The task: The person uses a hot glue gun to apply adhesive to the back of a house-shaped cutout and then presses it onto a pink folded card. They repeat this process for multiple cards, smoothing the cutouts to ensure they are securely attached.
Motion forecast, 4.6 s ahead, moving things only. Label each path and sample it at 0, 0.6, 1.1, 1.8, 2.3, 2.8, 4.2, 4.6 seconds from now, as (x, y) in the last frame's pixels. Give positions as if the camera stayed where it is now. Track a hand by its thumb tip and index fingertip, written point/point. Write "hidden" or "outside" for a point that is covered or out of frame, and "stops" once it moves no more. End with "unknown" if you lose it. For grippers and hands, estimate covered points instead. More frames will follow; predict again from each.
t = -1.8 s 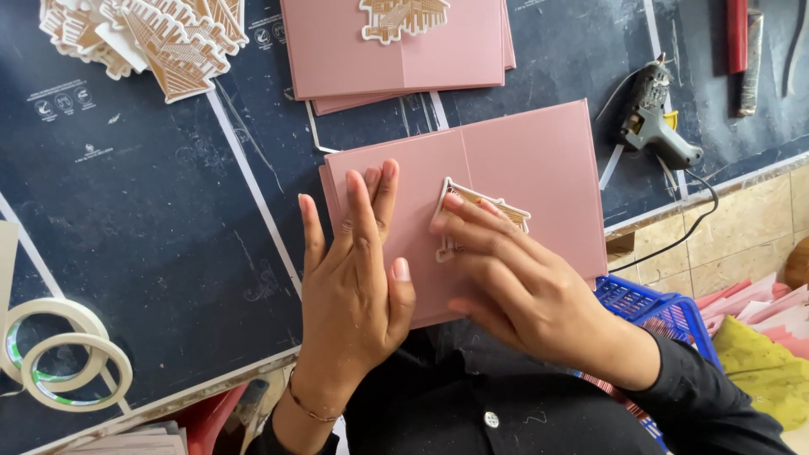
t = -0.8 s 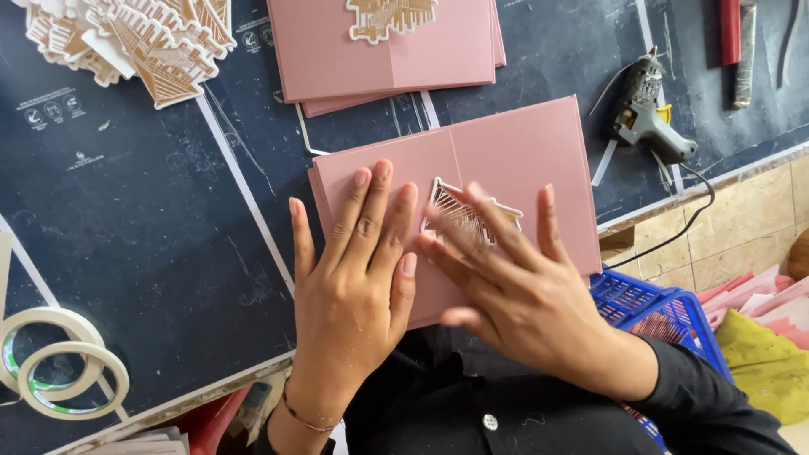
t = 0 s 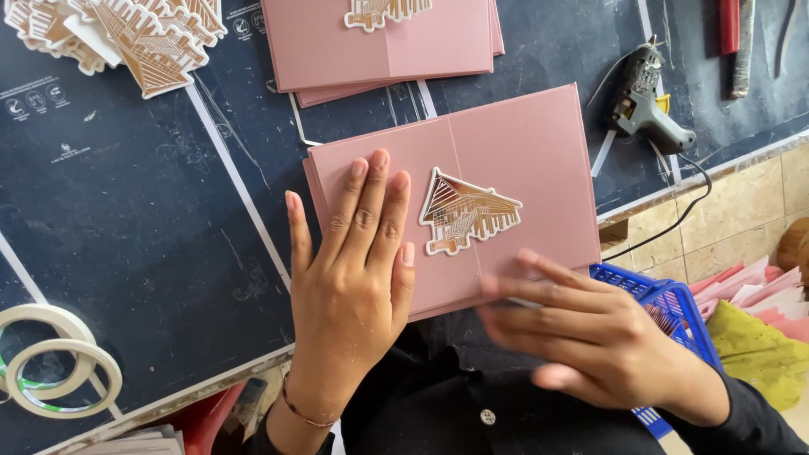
left hand: (410, 243)/(403, 175) (408, 241)/(402, 175) (407, 241)/(403, 174) (408, 242)/(402, 173) (407, 241)/(402, 175) (486, 313)/(425, 190) (412, 264)/(413, 204) (413, 265)/(413, 205)
right hand: (540, 383)/(487, 333) (520, 311)/(511, 286) (550, 355)/(528, 309) (487, 332)/(465, 237) (496, 273)/(496, 183) (574, 234)/(567, 168) (498, 409)/(459, 366) (548, 224)/(530, 192)

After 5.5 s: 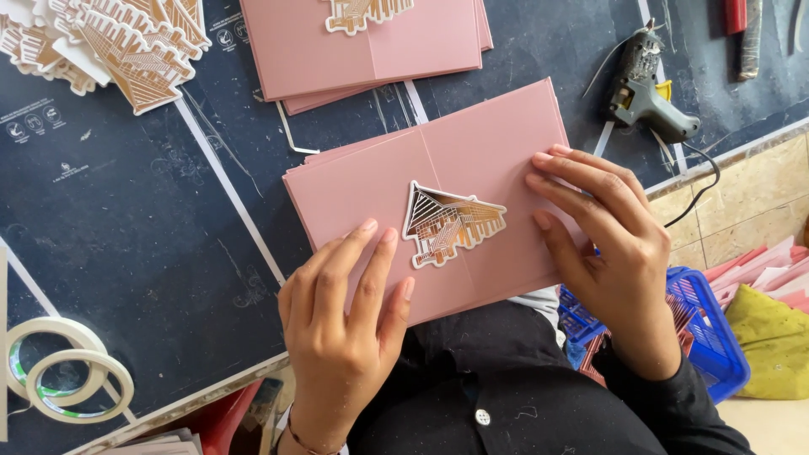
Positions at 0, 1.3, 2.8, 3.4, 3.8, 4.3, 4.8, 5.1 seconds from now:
pink folded card with house cutout: (439, 206) (443, 205) (440, 209) (440, 209) (435, 202) (417, 216) (203, 267) (80, 304)
left hand: (409, 273)/(393, 233) (411, 233)/(421, 224) (452, 265)/(421, 215) (449, 308)/(419, 235) (437, 298)/(413, 245) (361, 277)/(293, 257) (143, 363)/(111, 345) (55, 438)/(7, 437)
right hand: (542, 204)/(529, 178) (544, 203)/(529, 180) (488, 251)/(480, 198) (488, 245)/(488, 194) (475, 265)/(456, 252) (453, 291)/(427, 258) (432, 293)/(416, 261) (421, 273)/(398, 247)

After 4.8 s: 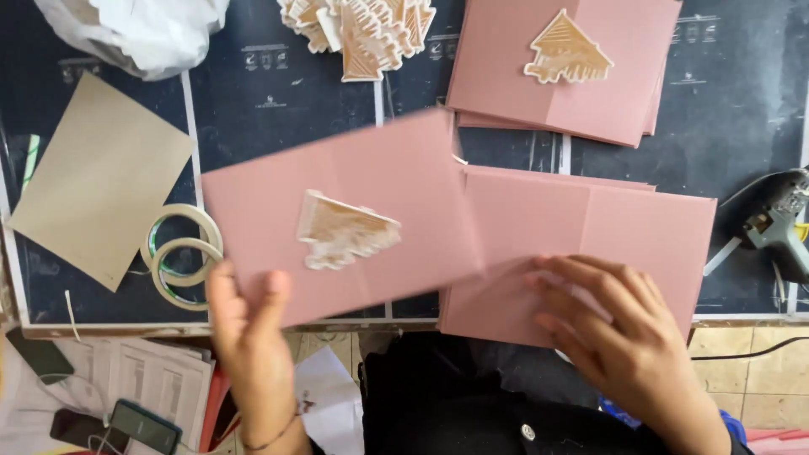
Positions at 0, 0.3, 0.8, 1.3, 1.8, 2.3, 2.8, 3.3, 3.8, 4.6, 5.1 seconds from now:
pink folded card with house cutout: (344, 220) (273, 208) (580, 257) (593, 249) (580, 260) (564, 291) (537, 302) (507, 313) (536, 315) (555, 300) (562, 296)
left hand: (276, 277)/(249, 252) (216, 306)/(174, 290) (493, 311)/(450, 260) (518, 305)/(466, 257) (515, 304)/(462, 272) (541, 267)/(474, 229) (510, 261)/(449, 228) (478, 259)/(434, 234) (505, 267)/(450, 251) (537, 259)/(483, 232) (551, 267)/(487, 237)
right hand: (542, 321)/(538, 288) (549, 299)/(538, 269) (606, 289)/(669, 230) (635, 250)/(685, 210) (625, 248)/(658, 229) (577, 283)/(615, 285) (646, 246)/(656, 229) (583, 123)/(562, 103) (623, 199)/(622, 198) (608, 266)/(603, 267) (602, 273)/(610, 277)

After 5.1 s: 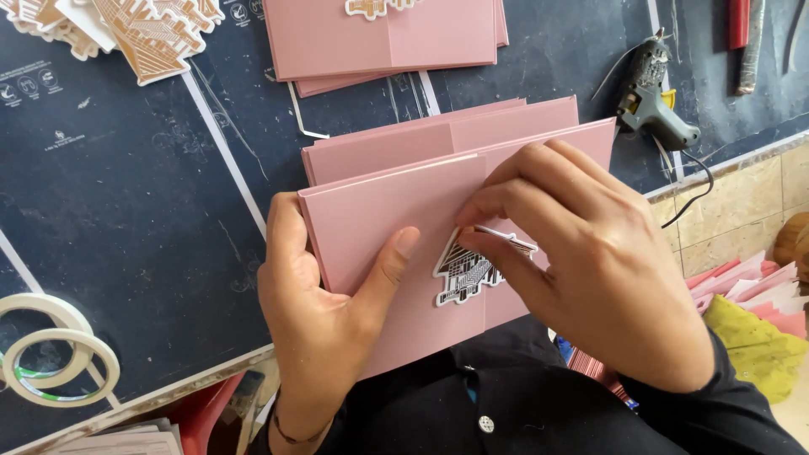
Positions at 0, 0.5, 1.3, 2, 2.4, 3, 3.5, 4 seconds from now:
pink folded card with house cutout: (461, 246) (476, 245) (448, 218) (394, 181) (391, 110) outside stops
gold and white house cutout: hidden hidden hidden hidden hidden (145, 9) (30, 96) (451, 206)
left hand: (412, 232)/(343, 220) (415, 232)/(352, 211) (381, 193)/(319, 193) (321, 154)/(249, 131) (238, 31)/outside (166, 48)/(115, 64) (52, 138)/(46, 127) (398, 245)/(411, 189)
right hand: (463, 221)/(474, 222) (477, 213)/(480, 230) (437, 276)/(429, 224) (532, 133)/(597, 39) unknown

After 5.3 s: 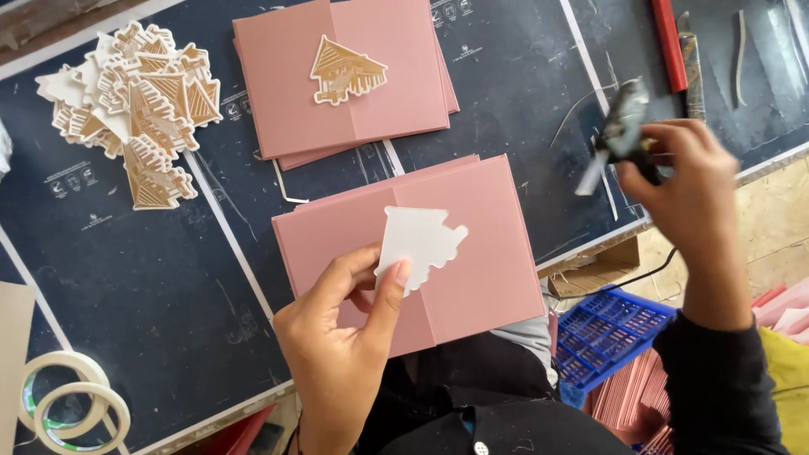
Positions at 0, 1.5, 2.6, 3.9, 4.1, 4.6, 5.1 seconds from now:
gold and white house cutout: (417, 245) (419, 298) (305, 79) (402, 280) (400, 282) (365, 277) (368, 280)
dark hot glue gun: (626, 129) (563, 338) (682, 339) (575, 325) (570, 324) (554, 335) (563, 336)
left hand: (400, 269)/(391, 258) (411, 318)/(399, 296) (293, 99)/(295, 89) (383, 301)/(373, 286) (379, 303)/(369, 286) (334, 302)/(326, 290) (337, 304)/(326, 292)
right hand: (638, 167)/(646, 134) (523, 359)/(529, 314) (660, 390)/(605, 314) (530, 347)/(534, 293) (527, 347)/(530, 293) (517, 348)/(525, 317) (521, 351)/(526, 311)

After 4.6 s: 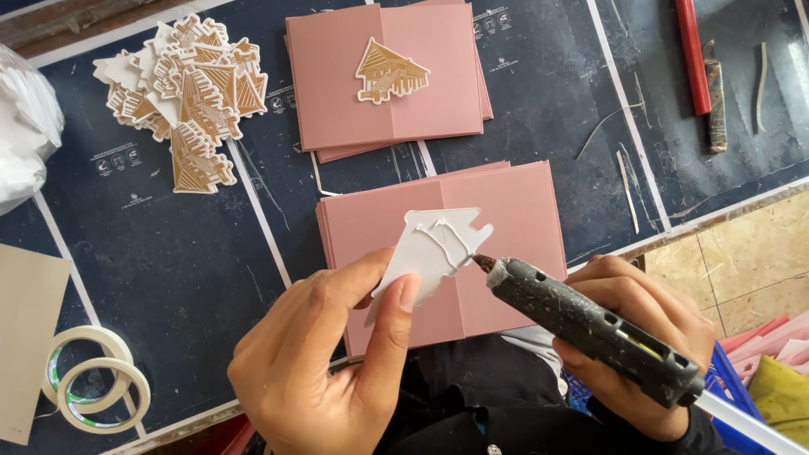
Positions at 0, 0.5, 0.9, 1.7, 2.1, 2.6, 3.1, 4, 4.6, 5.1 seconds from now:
gold and white house cutout: (430, 255) (430, 259) (399, 238) outside (397, 215) (240, 220) (388, 239) (459, 242) (583, 242) (499, 243)
dark hot glue gun: (592, 329) (603, 329) (677, 361) (614, 146) stops
plain pink folded card: (447, 258) (447, 258) (447, 258) (447, 258) (447, 258) (447, 258) (447, 258) (447, 258) (447, 258) (433, 239)
left hand: (401, 276)/(390, 267) (401, 279)/(389, 269) (370, 258)/(361, 249) outside/(85, 357) (381, 245)/(373, 260) (250, 249)/(252, 253) (382, 271)/(379, 295) (416, 268)/(409, 261) (438, 388)/(454, 370) (442, 298)/(431, 265)
right hand: (559, 338)/(561, 312) (565, 339)/(564, 305) (649, 331)/(598, 293) (632, 186)/(651, 131) (505, 295)/(495, 162) (692, 257)/(686, 240) (411, 290)/(420, 267) (502, 248)/(505, 232) (612, 253)/(624, 231) (538, 256)/(546, 233)

